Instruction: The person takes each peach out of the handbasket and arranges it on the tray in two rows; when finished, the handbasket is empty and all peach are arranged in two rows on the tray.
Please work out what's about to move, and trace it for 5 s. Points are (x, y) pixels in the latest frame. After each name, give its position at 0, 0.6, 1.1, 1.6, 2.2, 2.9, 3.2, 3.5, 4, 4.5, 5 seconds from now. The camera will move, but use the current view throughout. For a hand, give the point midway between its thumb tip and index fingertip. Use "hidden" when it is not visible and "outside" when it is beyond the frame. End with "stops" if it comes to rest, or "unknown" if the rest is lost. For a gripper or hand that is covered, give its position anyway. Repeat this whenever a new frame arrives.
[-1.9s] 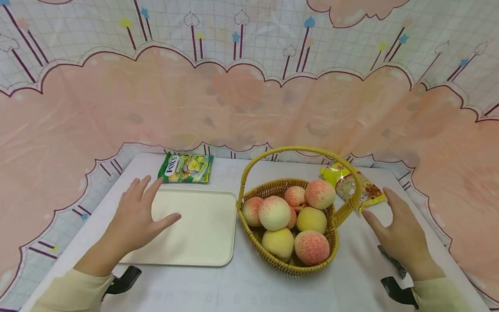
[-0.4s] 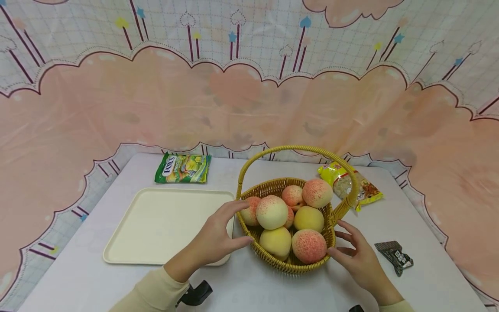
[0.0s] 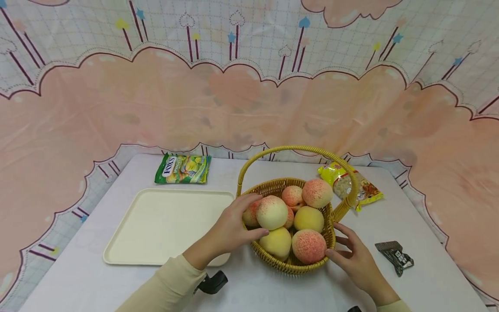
pale cream peach with pink speckles: (272, 212) (272, 212) (272, 212) (272, 213) (260, 221) (223, 216) (212, 210) (213, 206) (218, 202) (221, 200) (221, 199)
left hand: (260, 214) (266, 209) (271, 207) (271, 209) (260, 219) (222, 215) (211, 208) (212, 203) (215, 199) (218, 197) (218, 196)

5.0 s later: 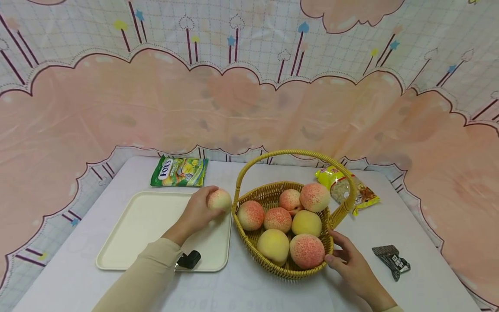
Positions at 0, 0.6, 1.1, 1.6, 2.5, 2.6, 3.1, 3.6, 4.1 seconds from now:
left hand: (216, 199) (215, 199) (219, 197) (219, 196) (215, 195) (216, 195) (214, 195) (208, 201) (222, 214)

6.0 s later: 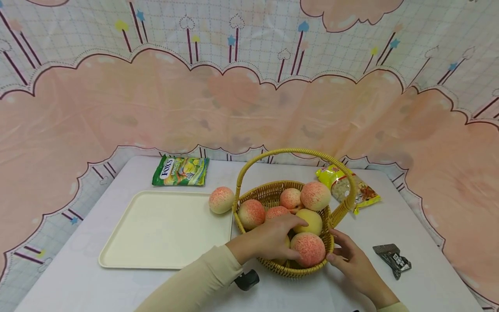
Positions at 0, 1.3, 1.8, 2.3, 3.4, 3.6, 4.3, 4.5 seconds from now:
pink speckled peach: (308, 249) (304, 243) (286, 229) (262, 227) (220, 230) (216, 233) (209, 243) (210, 245)
left hand: (300, 241) (296, 240) (279, 228) (255, 226) (213, 228) (209, 231) (203, 241) (203, 242)

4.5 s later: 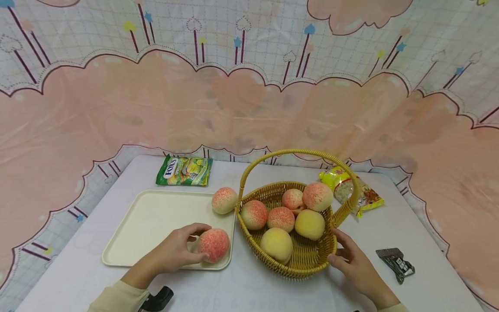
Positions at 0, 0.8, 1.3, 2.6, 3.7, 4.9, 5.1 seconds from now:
yellow peach with orange blush: (277, 245) (277, 245) (277, 245) (277, 245) (280, 245) (290, 248) (291, 249)
left hand: (206, 242) (211, 245) (213, 244) (274, 236) (283, 241) (290, 243) (290, 245)

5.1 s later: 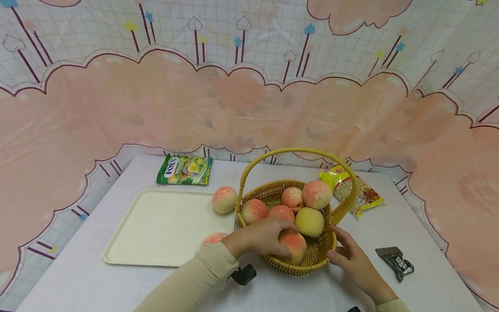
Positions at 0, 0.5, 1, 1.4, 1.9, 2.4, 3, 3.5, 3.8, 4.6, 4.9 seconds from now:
yellow peach with orange blush: (291, 247) (290, 248) (290, 248) (292, 246) (288, 236) (269, 234) (232, 227) (204, 221) (189, 221) (175, 237) (179, 242)
left hand: (290, 243) (289, 243) (290, 244) (290, 242) (287, 230) (266, 228) (228, 221) (197, 215) (184, 214) (169, 229) (173, 235)

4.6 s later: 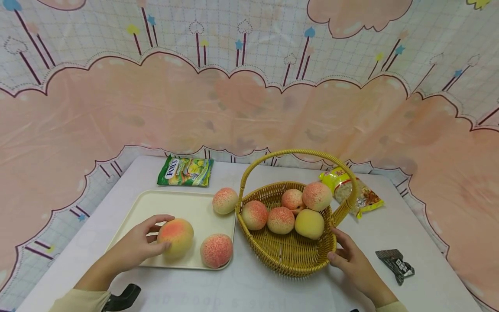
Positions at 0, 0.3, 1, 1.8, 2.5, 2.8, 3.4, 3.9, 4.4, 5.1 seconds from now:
yellow peach with orange blush: (175, 238) (179, 243) (185, 246) stops
left hand: (170, 230) (173, 236) (179, 239) (179, 238) (180, 238) (181, 228) (225, 231) (258, 228) (281, 219) (290, 219)

